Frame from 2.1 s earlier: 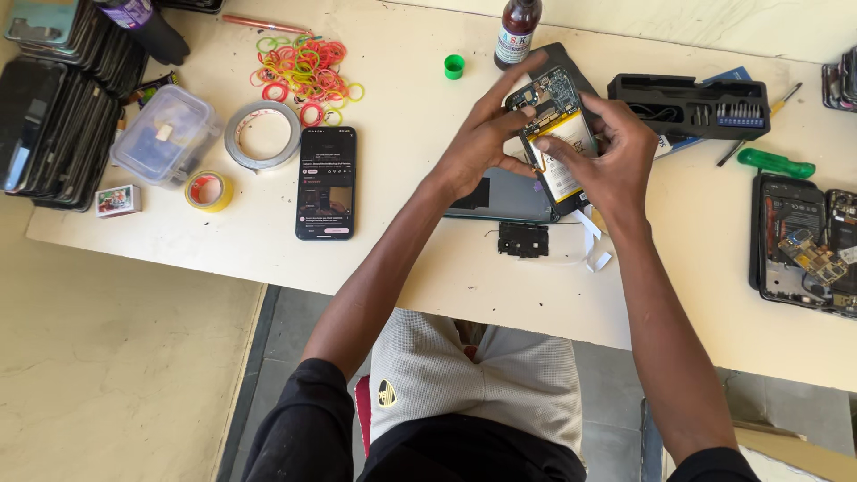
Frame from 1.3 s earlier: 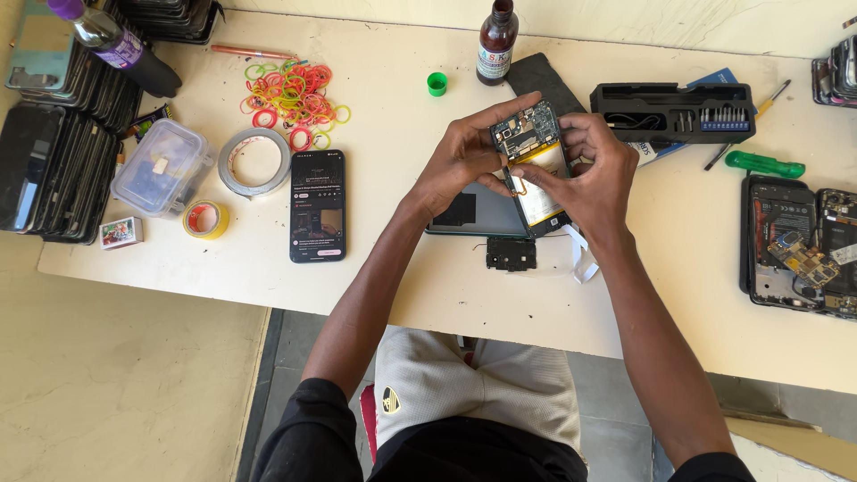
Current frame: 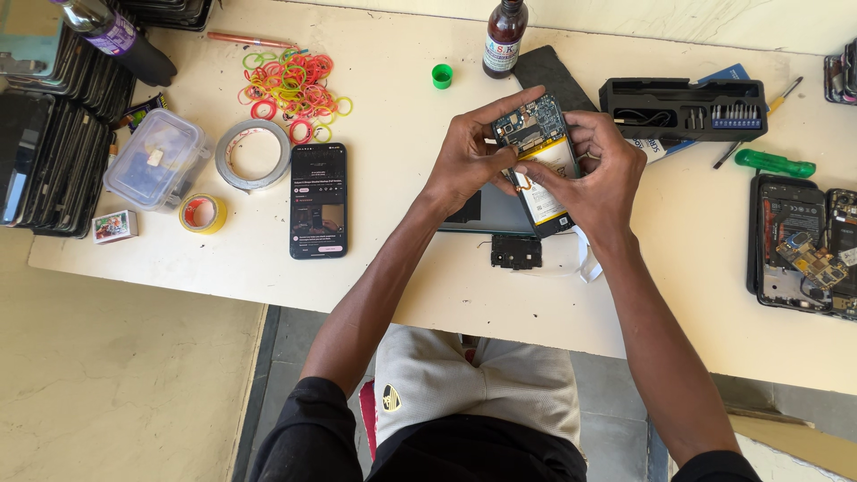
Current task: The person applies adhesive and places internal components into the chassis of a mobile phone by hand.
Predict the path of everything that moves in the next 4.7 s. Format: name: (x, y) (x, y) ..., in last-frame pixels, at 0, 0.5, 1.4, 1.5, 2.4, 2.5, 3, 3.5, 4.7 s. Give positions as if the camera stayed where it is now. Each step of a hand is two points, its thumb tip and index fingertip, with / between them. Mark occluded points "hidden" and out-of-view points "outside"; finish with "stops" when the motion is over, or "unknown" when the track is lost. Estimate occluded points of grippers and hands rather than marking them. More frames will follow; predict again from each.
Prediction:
opened phone chassis with battery: (544, 165) (547, 162) (544, 164) (544, 163) (545, 137) (553, 129) (537, 151) (460, 104) (529, 140)
small orange flex cable: (521, 179) (519, 171) (517, 172) (516, 172) (506, 197) (505, 200) (500, 213) (500, 213) hidden
left hand: (513, 158)/(538, 90) (501, 163)/(536, 81) (512, 160)/(536, 88) (509, 159)/(536, 90) (501, 102)/(532, 103) (498, 99)/(531, 104) (525, 134)/(524, 112) (435, 85)/(440, 75) (508, 144)/(499, 65)
right hand: (518, 164)/(562, 121) (524, 163)/(560, 113) (521, 165)/(559, 114) (521, 164)/(559, 114) (566, 132)/(582, 104) (575, 131)/(593, 108) (557, 139)/(577, 115) (503, 204)/(505, 187) (561, 146)/(564, 134)

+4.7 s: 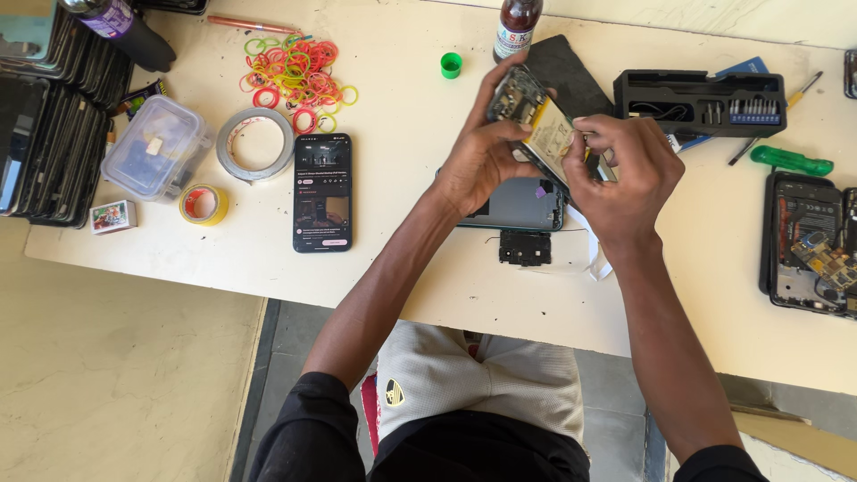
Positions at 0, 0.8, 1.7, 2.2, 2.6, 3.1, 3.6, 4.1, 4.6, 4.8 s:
opened phone chassis with battery: (546, 130) (537, 126) (548, 129) (552, 130) (560, 116) (571, 115) (572, 117) (572, 118) (571, 119) (564, 119)
small orange flex cable: hidden (533, 152) (543, 153) (539, 159) (545, 152) (552, 145) (551, 147) stops
left hand: (524, 134)/(517, 48) (535, 139)/(514, 50) (535, 157)/(516, 48) (538, 141)/(529, 42) (526, 119)/(508, 55) (520, 154)/(526, 56) (527, 154)/(528, 61) (533, 157)/(532, 64) (526, 157)/(530, 68) (529, 150)/(524, 68)
right hand: (580, 137)/(585, 125) (545, 145)/(559, 96) (566, 134)/(603, 90) (547, 162)/(573, 105) (559, 144)/(615, 79) (566, 143)/(625, 74) (566, 148)/(625, 77) (563, 150)/(624, 79) (561, 150)/(621, 86) (556, 150)/(612, 89)

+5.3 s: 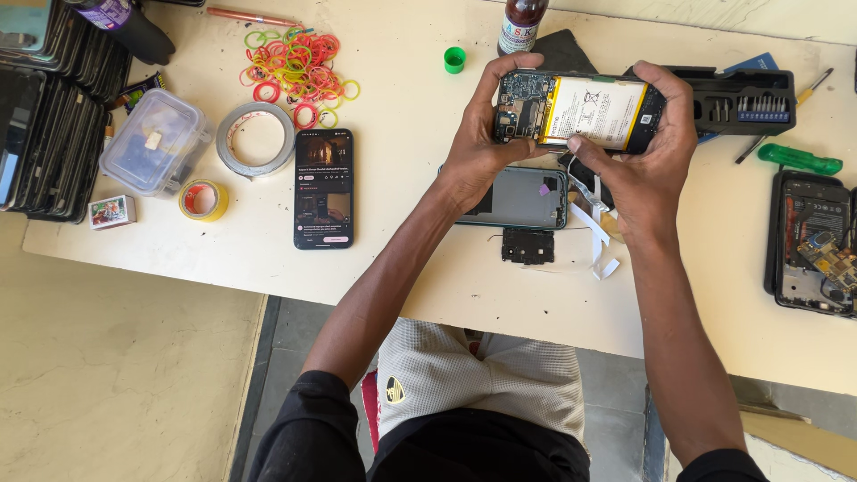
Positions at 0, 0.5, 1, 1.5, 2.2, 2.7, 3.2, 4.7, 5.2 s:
opened phone chassis with battery: (578, 111) (577, 111) (570, 113) (567, 111) (548, 97) (496, 50) (533, 64) (568, 125) (570, 127)
small orange flex cable: (552, 143) (549, 143) (549, 142) (548, 140) (504, 210) (504, 210) (509, 211) hidden hidden
left hand: (536, 158)/(533, 58) (533, 153)/(533, 58) (528, 143)/(524, 62) (524, 145)/(521, 54) (510, 94)/(497, 58) (454, 69)/(428, 28) (480, 88)/(456, 22) (537, 127)/(530, 69) (543, 146)/(536, 73)
right hand: (569, 144)/(632, 79) (567, 143)/(633, 80) (561, 144)/(627, 80) (567, 139)/(622, 79) (584, 123)/(616, 74) (532, 215)/(520, 201) (531, 221)/(533, 212) (576, 149)/(580, 138) (550, 158)/(567, 128)

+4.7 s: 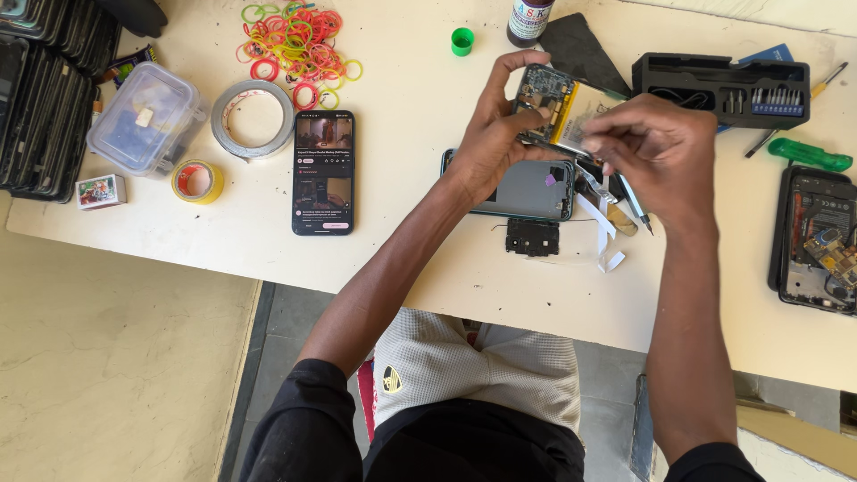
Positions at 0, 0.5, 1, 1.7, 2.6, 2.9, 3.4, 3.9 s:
opened phone chassis with battery: (578, 114) (580, 116) (590, 119) (593, 122) (566, 90) (527, 78) (518, 112) (507, 135)
small orange flex cable: hidden hidden (561, 149) (560, 151) (544, 107) (506, 91) (496, 124) (483, 137)
black plastic motherboard cover: (533, 237) (533, 237) (533, 237) (533, 237) (533, 237) (533, 237) (530, 233) (530, 260)
left hand: (546, 116)/(541, 54) (552, 135)/(547, 58) (557, 143)/(549, 60) (555, 102)/(554, 58) (550, 88)/(556, 74) (510, 64)/(509, 34) (510, 99)/(510, 71) (497, 118)/(495, 78)
right hand: (586, 139)/(591, 128) (558, 148)/(578, 117) (560, 152)/(611, 86) (570, 161)/(592, 95) (569, 143)/(639, 53) (576, 216)/(571, 200) (540, 261)/(531, 230) (541, 258)/(530, 239)

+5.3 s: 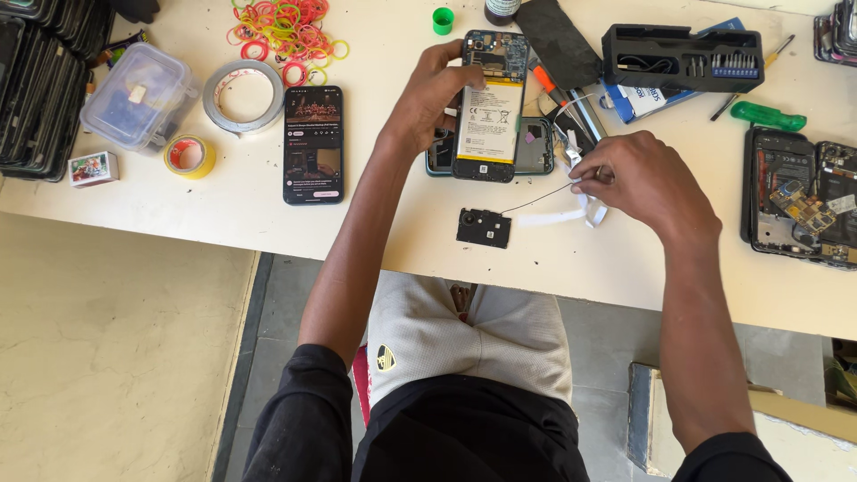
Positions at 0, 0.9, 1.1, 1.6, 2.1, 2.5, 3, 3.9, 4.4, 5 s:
opened phone chassis with battery: (490, 107) (525, 101) (520, 109) (515, 113) (506, 114) (484, 126) (497, 134) (542, 58) (533, 45) (531, 53)
thin black antenna wire: (538, 199) (535, 196) (535, 196) (532, 196) (517, 182) (497, 172) (512, 138) (551, 66) (553, 65) (547, 74)
white paper strip: (569, 216) (607, 166) (635, 134) (650, 134) stops
left hand: (483, 81)/(462, 47) (528, 70)/(526, 18) (525, 79)/(546, 50) (520, 86)/(538, 77) (522, 84)/(531, 81) (518, 85)/(511, 106) (530, 109)/(524, 108) (556, 25)/(555, 29) (540, 9)/(544, 13) (541, 25)/(542, 27)
right hand: (579, 189)/(578, 177) (592, 181)/(598, 163) (627, 139)/(624, 124) (574, 209)/(578, 211) (572, 189)/(576, 174) (540, 146)/(547, 132) (535, 73)/(545, 71) (625, 18)/(614, 18) (604, 33)/(589, 31) (567, 53)/(576, 51)

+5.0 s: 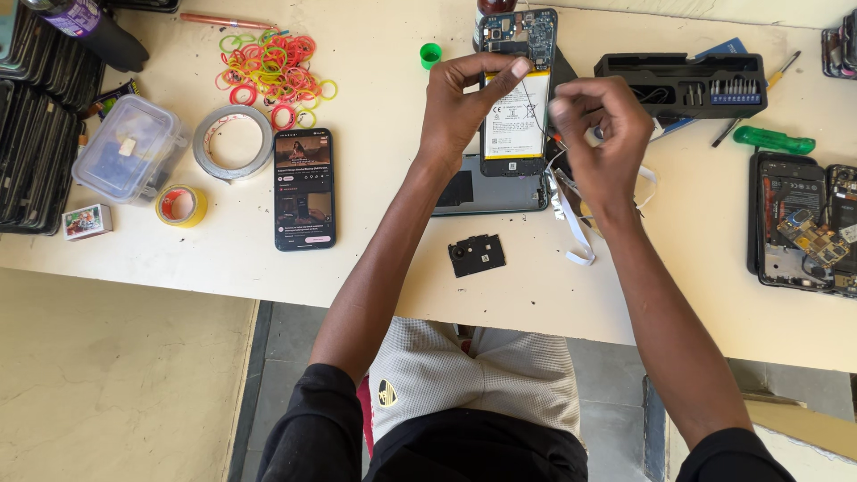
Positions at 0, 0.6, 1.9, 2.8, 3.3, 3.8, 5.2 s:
opened phone chassis with battery: (517, 96) (488, 69) (531, 106) (538, 115) (540, 144) (529, 158) (518, 166)
thin black antenna wire: (534, 116) (513, 85) hidden (572, 142) (569, 157) (544, 162) (540, 171)
left hand: (525, 70)/(526, 70) (473, 41)/(478, 36) (490, 56)/(538, 88) (541, 104)/(494, 26) (533, 128)/(542, 59) (547, 110)/(550, 88) (552, 124)/(558, 94)
right hand: (552, 99)/(562, 96) (541, 135)/(554, 95) (694, 82)/(696, 80) (585, 97)/(592, 83) (580, 91)/(592, 78) (569, 101)/(584, 94) (576, 110)/(630, 93)

